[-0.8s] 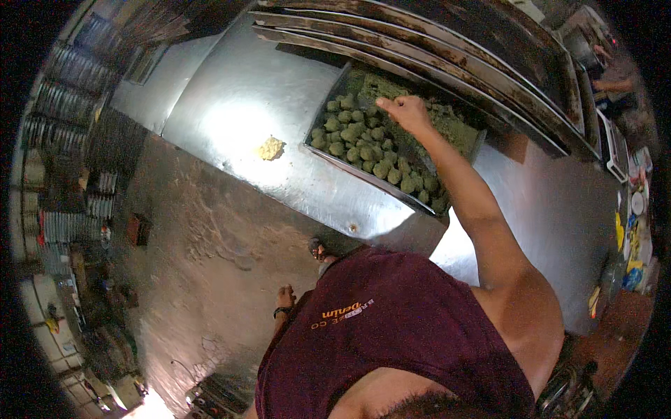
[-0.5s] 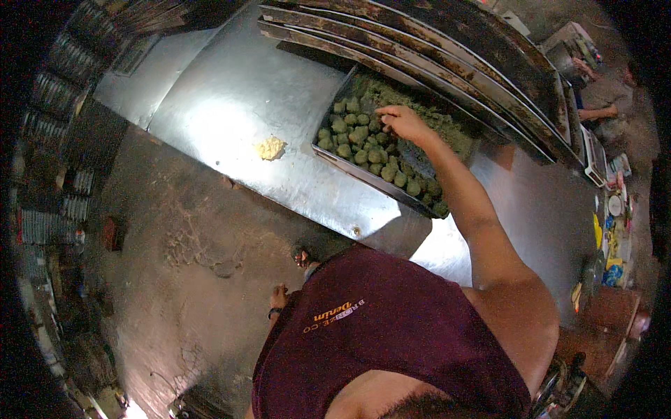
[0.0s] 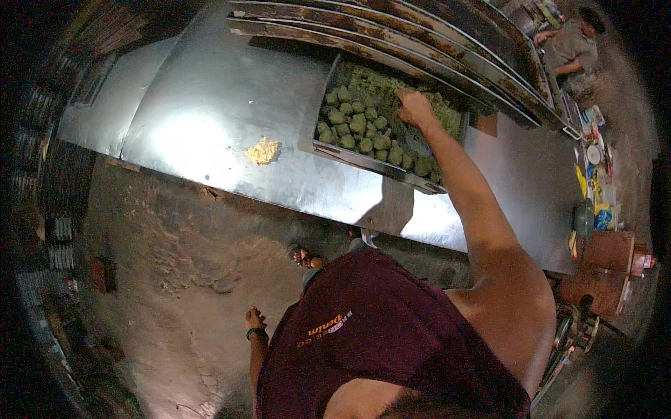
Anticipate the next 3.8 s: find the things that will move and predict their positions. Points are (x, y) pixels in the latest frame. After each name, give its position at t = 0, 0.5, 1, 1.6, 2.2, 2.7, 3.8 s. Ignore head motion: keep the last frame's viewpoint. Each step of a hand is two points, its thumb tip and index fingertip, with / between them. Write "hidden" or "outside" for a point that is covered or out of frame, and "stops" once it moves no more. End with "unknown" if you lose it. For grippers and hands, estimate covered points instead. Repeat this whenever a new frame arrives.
left hand: (252, 304)/(256, 307) (282, 281)/(287, 284) (294, 299)/(291, 298) (263, 242)/(252, 238) (273, 158)/(255, 136) (279, 167)/(261, 150) (225, 315)/(227, 314)
right hand: (403, 110)/(404, 95) (399, 115)/(401, 110) (415, 98)/(412, 91) (416, 102)/(428, 97) (412, 107)/(416, 97) (407, 104)/(406, 91) (195, 235)/(192, 228)

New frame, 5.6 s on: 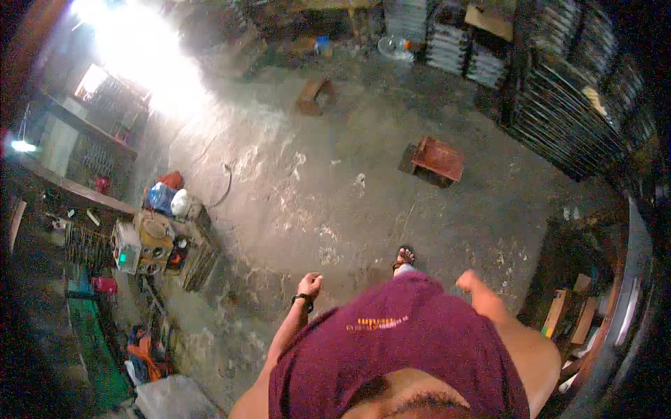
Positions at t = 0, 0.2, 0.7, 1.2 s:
left hand: (317, 283)/(315, 282) (314, 281)/(313, 283) (278, 196)/(278, 199) (287, 93)/(286, 96)
right hand: (456, 281)/(457, 281) (432, 205)/(437, 206) (377, 134)/(378, 136) (403, 109)/(408, 112)

